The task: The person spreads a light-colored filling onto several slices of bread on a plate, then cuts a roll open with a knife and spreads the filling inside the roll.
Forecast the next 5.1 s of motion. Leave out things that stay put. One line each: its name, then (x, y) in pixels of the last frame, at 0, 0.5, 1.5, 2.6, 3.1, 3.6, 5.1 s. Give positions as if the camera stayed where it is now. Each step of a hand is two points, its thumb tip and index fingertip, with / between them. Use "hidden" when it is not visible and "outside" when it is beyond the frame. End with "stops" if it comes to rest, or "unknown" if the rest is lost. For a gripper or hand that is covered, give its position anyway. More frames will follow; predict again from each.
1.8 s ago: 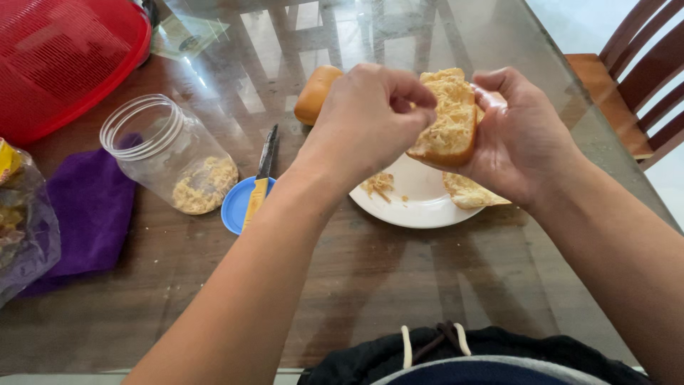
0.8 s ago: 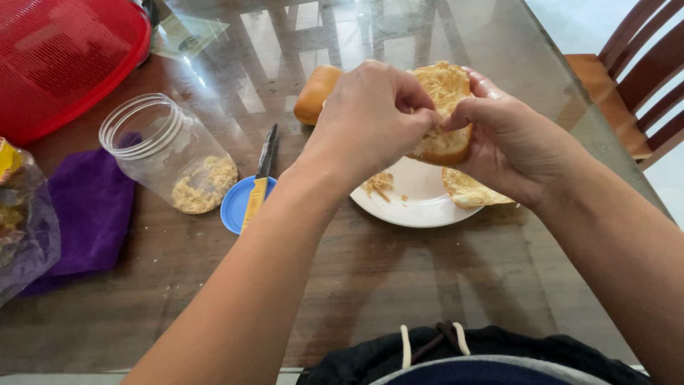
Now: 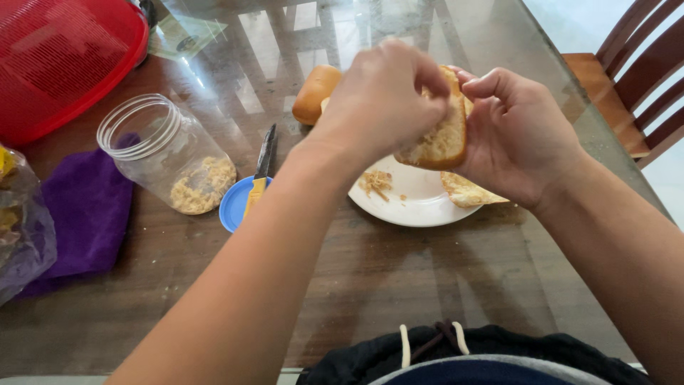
bread slice topped with shredded filling: (438, 120) (434, 119) (429, 120) (447, 112) (451, 110) (444, 89) (434, 111)
left hand: (448, 97)/(445, 91) (416, 63)/(410, 56) (409, 41)/(407, 51) (449, 100)/(434, 98) (452, 88)/(429, 89) (458, 116)/(451, 117) (402, 68)/(372, 56)
right hand: (469, 89)/(420, 75) (476, 82)/(427, 79) (440, 126)/(439, 76) (485, 69)/(431, 62) (487, 65)/(429, 61) (471, 76)/(444, 73) (483, 67)/(430, 64)

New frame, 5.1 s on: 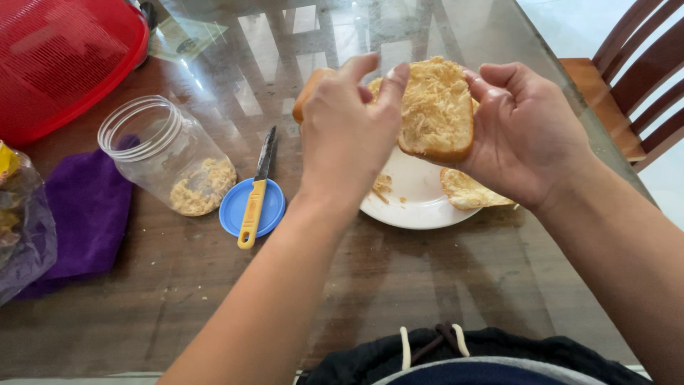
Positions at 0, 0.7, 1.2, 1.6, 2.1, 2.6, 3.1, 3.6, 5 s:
bread slice topped with shredded filling: (436, 111) (384, 123) (395, 119) (429, 104) (426, 114) (416, 113) (422, 114) (426, 118) (428, 139)
left hand: (404, 68)/(374, 57) (407, 154)/(375, 131) (413, 159)/(357, 107) (433, 121)/(387, 101) (442, 136)/(404, 127) (419, 107)/(409, 127) (401, 92)/(409, 129) (405, 96)/(412, 133) (408, 94)/(402, 113)
right hand: (485, 67)/(432, 65) (473, 76)/(440, 105) (453, 35)/(438, 43) (490, 54)/(414, 85) (468, 55)/(403, 91) (429, 105)/(407, 108) (438, 89)/(413, 105) (428, 92)/(412, 101) (437, 87)/(415, 103)

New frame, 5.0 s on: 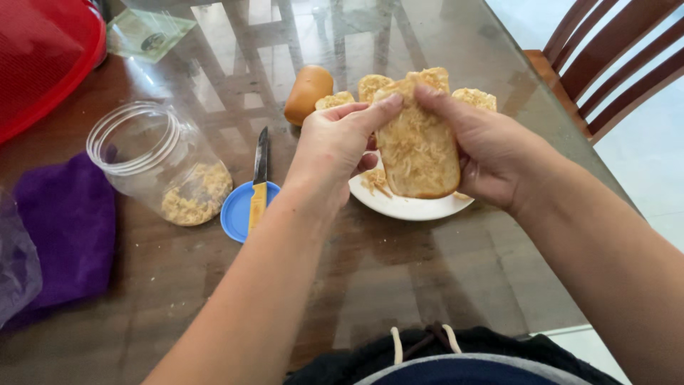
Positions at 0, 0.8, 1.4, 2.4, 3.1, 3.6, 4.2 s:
bread slice topped with shredded filling: (417, 139) (397, 147) (391, 139) (399, 145) (408, 138) (398, 151) (405, 149)
left hand: (398, 95)/(390, 114) (386, 88)/(381, 94) (408, 100)/(388, 90) (382, 94)/(385, 97) (389, 90)/(393, 79) (377, 101)/(377, 116) (394, 103)/(384, 96)
right hand: (425, 87)/(401, 103) (403, 87)/(376, 116) (407, 86)/(376, 103) (396, 102)/(376, 112) (410, 94)/(388, 105) (401, 97)/(383, 110) (410, 92)/(390, 110)

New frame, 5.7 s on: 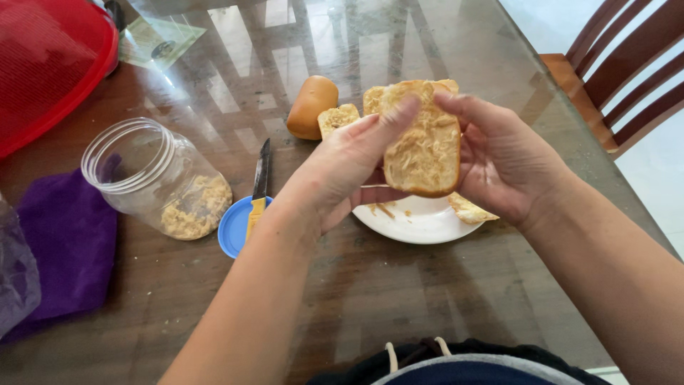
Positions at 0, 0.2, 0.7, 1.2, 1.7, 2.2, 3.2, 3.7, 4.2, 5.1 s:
bread slice topped with shredded filling: (422, 139) (422, 138) (420, 125) (418, 129) (414, 134) (410, 116) (415, 126) (408, 135) (413, 146) (421, 151)
left hand: (406, 112)/(419, 127) (427, 133)/(419, 124) (412, 117)/(415, 128) (419, 132)/(418, 126) (440, 169)/(412, 120) (402, 135)/(380, 104) (423, 122)/(400, 82) (390, 88)/(397, 116) (411, 120)/(390, 97) (414, 127)/(399, 141)
right hand: (447, 93)/(422, 102) (438, 102)/(416, 101) (429, 134)/(412, 107) (445, 116)/(410, 108) (449, 86)/(406, 102) (438, 102)/(437, 105) (437, 107)/(423, 112) (428, 121)/(417, 116) (446, 95)/(414, 111) (463, 78)/(424, 104)

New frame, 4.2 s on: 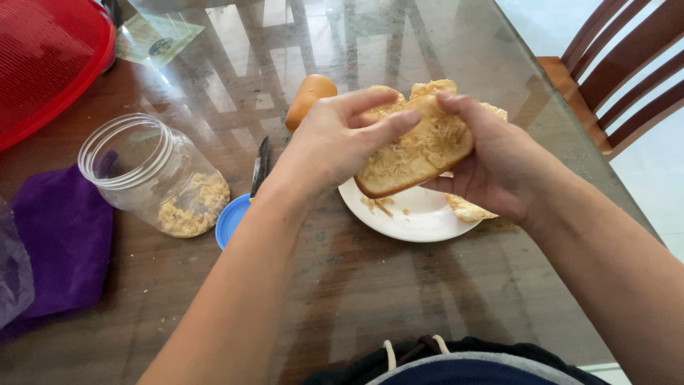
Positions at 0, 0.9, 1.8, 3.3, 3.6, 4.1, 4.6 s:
bread slice topped with shredded filling: (413, 145) (421, 150) (400, 152) (403, 123) (388, 123) (401, 124) (389, 151)
left hand: (411, 119)/(391, 97) (414, 126)/(399, 140) (409, 86)/(394, 100) (408, 116)/(401, 126) (408, 125)/(392, 121) (390, 117)/(397, 127) (390, 128)/(380, 145)
right hand: (446, 95)/(414, 111) (463, 78)/(423, 104) (422, 142)/(406, 122) (435, 112)/(409, 123) (409, 145)/(391, 125) (421, 147)/(405, 126) (408, 132)/(391, 138)

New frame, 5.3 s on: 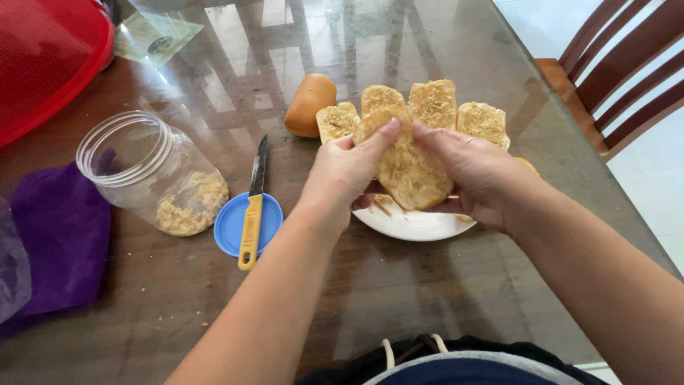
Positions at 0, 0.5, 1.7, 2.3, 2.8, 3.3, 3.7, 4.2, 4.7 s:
bread slice topped with shredded filling: (404, 157) (379, 134) (388, 156) (390, 106) (381, 107) (372, 110) stops
left hand: (399, 120)/(392, 147) (388, 124)/(375, 123) (383, 123)/(371, 111) (364, 103)/(359, 103) (358, 103)/(340, 96) (395, 154)/(388, 138) (390, 200)/(389, 202) (395, 205)/(415, 203) (367, 189)/(371, 184)
right hand: (417, 122)/(405, 143) (413, 127)/(399, 146) (421, 146)/(400, 147) (429, 91)/(422, 98) (409, 98)/(409, 102) (435, 89)/(430, 90) (454, 91)/(447, 90) (492, 97)/(481, 90) (477, 89)/(450, 104)

